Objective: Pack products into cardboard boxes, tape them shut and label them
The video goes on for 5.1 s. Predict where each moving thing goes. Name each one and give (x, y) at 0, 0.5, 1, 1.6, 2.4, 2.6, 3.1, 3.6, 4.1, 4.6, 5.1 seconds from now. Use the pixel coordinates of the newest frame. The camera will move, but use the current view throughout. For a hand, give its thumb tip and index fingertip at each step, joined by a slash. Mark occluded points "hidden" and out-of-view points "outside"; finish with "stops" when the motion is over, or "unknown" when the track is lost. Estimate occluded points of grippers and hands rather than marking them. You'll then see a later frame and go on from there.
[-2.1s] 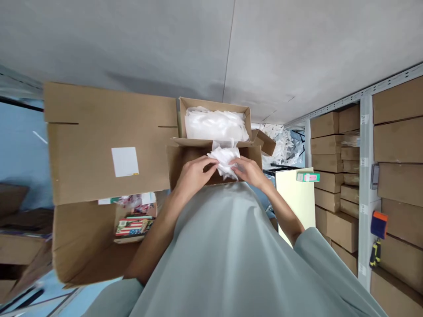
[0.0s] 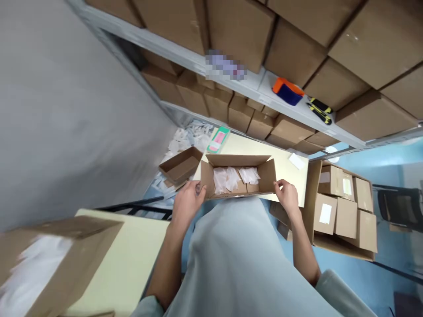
long brown cardboard box: (238, 177) (257, 158) (257, 157) (259, 154) (254, 159) (254, 159) (257, 158) (192, 200) outside outside outside
green and pink product box: (219, 139) (219, 139) (220, 137) (223, 121) (258, 160) (259, 160) (260, 160) (189, 204) outside outside outside
bunch of white padding pieces: (234, 179) (250, 163) (247, 167) (247, 167) (247, 167) (247, 167) (247, 167) (189, 210) outside outside hidden
left hand: (203, 187)/(202, 187) (230, 158)/(227, 158) (223, 148)/(211, 141) (219, 136)/(212, 126) (245, 161)/(252, 156) (244, 162)/(248, 153) (229, 159)/(226, 161) (143, 243)/(148, 245) outside outside outside
right hand: (275, 183)/(275, 188) (286, 171)/(285, 176) (292, 167)/(290, 174) (291, 165)/(292, 167) (263, 163)/(266, 158) (270, 165)/(271, 160) (289, 175)/(286, 178) (237, 190)/(241, 193) (99, 272)/(112, 266) (15, 293)/(38, 280) (39, 260)/(40, 256)

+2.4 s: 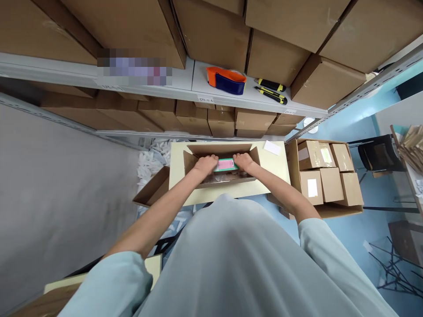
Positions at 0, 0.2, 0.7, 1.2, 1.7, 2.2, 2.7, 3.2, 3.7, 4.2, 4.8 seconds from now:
long brown cardboard box: (221, 164) (221, 164) (223, 164) (155, 240) outside outside outside outside outside outside outside
green and pink product box: (226, 165) (226, 165) (226, 164) (151, 248) outside outside outside stops
bunch of white padding pieces: (223, 177) (223, 177) (223, 177) (164, 246) outside outside hidden hidden hidden hidden hidden
left hand: (212, 171)/(218, 162) (209, 172)/(212, 160) (188, 178)/(187, 180) (109, 311)/(119, 307) outside outside outside outside outside outside outside
right hand: (231, 166)/(235, 158) (239, 165)/(239, 159) (260, 170)/(260, 174) (201, 212)/(209, 212) outside outside outside outside outside outside outside

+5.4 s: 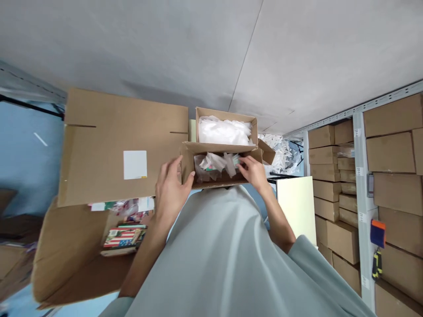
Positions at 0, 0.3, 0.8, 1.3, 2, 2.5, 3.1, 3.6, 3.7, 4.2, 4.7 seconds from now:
long brown cardboard box: (221, 166) (221, 167) (254, 188) (323, 230) (327, 234) (323, 229) (326, 233) (317, 227) (318, 228) (316, 228) (313, 226)
green and pink product box: (215, 169) (214, 170) (249, 191) (314, 228) (317, 231) (315, 227) (315, 227) (315, 227) (315, 227) hidden hidden
bunch of white padding pieces: hidden hidden hidden (329, 235) (333, 236) (336, 228) (336, 228) hidden hidden hidden hidden
bunch of white padding pieces: (214, 162) (217, 162) (245, 183) (311, 220) (317, 223) (317, 222) (317, 222) (317, 222) (317, 222) hidden hidden
small white padding piece: (236, 162) (236, 169) (264, 199) (314, 241) (316, 245) (314, 240) hidden hidden hidden hidden hidden
left hand: (191, 172)/(182, 157) (188, 179)/(178, 176) (216, 184)/(212, 185) (310, 212)/(305, 209) (316, 216)/(315, 211) (313, 214)/(317, 211) (320, 215)/(321, 213) (311, 222)/(314, 211) (314, 223)/(322, 205) (314, 219)/(313, 217) (312, 216)/(313, 202)
right hand: (238, 164)/(237, 161) (262, 171)/(265, 172) (282, 203)/(279, 204) (320, 255)/(314, 254) (323, 258)/(321, 254) (318, 251)/(315, 244) (312, 246)/(313, 244) (318, 242)/(313, 242) (317, 241)/(319, 246) (316, 242)/(313, 240) (317, 239)/(319, 243)

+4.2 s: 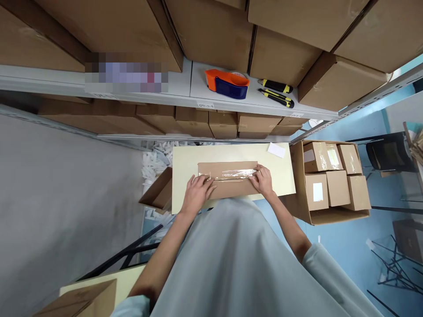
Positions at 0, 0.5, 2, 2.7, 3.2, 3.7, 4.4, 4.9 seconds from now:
orange and blue tape dispenser: (227, 85) (227, 85) (216, 81) (197, 170) (186, 199) (199, 199) (231, 175) (232, 177)
left hand: (213, 184)/(215, 177) (214, 178)/(199, 164) (213, 119)/(215, 107) (190, 195)/(197, 188) (121, 220)/(143, 197) (163, 199)/(177, 197) (178, 182)/(179, 187) (185, 183)/(185, 185)
right hand: (248, 176)/(250, 172) (247, 169)/(256, 158) (226, 98)/(226, 89) (195, 188)/(203, 178) (195, 215)/(201, 201) (207, 212)/(220, 203) (234, 179)/(249, 178) (235, 183)/(248, 180)

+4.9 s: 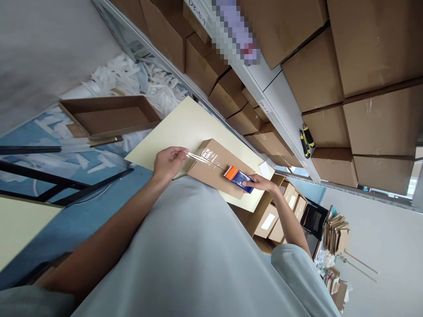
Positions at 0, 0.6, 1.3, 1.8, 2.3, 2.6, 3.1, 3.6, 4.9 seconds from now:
long brown cardboard box: (219, 169) (224, 170) (221, 174) (220, 172) (218, 171) (217, 170) (229, 179) (229, 179) (231, 168)
orange and blue tape dispenser: (239, 179) (239, 180) (262, 202) (260, 202) (256, 200) (251, 198) (272, 167) (288, 113) (292, 114)
left hand: (188, 150)/(185, 152) (204, 154)/(203, 153) (207, 162)/(207, 157) (208, 163)/(208, 165) unknown
right hand: (240, 186)/(245, 189) (239, 189)/(243, 191) (263, 208)/(264, 209) (261, 205)/(263, 205) (257, 205)/(258, 206) (249, 203)/(253, 205) (273, 174)/(274, 169) (291, 122)/(292, 117) (256, 181)/(252, 174)

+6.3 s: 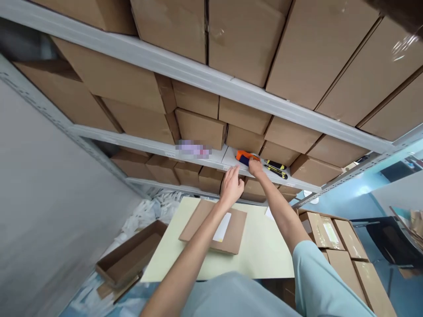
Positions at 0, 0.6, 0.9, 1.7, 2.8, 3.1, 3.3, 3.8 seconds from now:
long brown cardboard box: (215, 226) (215, 226) (215, 226) (215, 226) (215, 226) (215, 226) (215, 226) (210, 216)
orange and blue tape dispenser: (247, 158) (260, 232) (256, 267) (259, 301) (270, 246) (268, 251) (268, 253) (252, 258)
left hand: (239, 180)/(241, 165) (255, 250)/(254, 247) (254, 288)/(250, 277) outside (222, 255)/(219, 254) (224, 249)/(216, 249) (216, 259)/(205, 261) (225, 239)/(215, 233)
right hand: (250, 167)/(250, 159) (259, 244)/(253, 237) (263, 283)/(260, 273) (267, 315)/(266, 307) (271, 255)/(275, 253) (270, 259)/(271, 257) (271, 261)/(270, 259) (260, 261)/(257, 267)

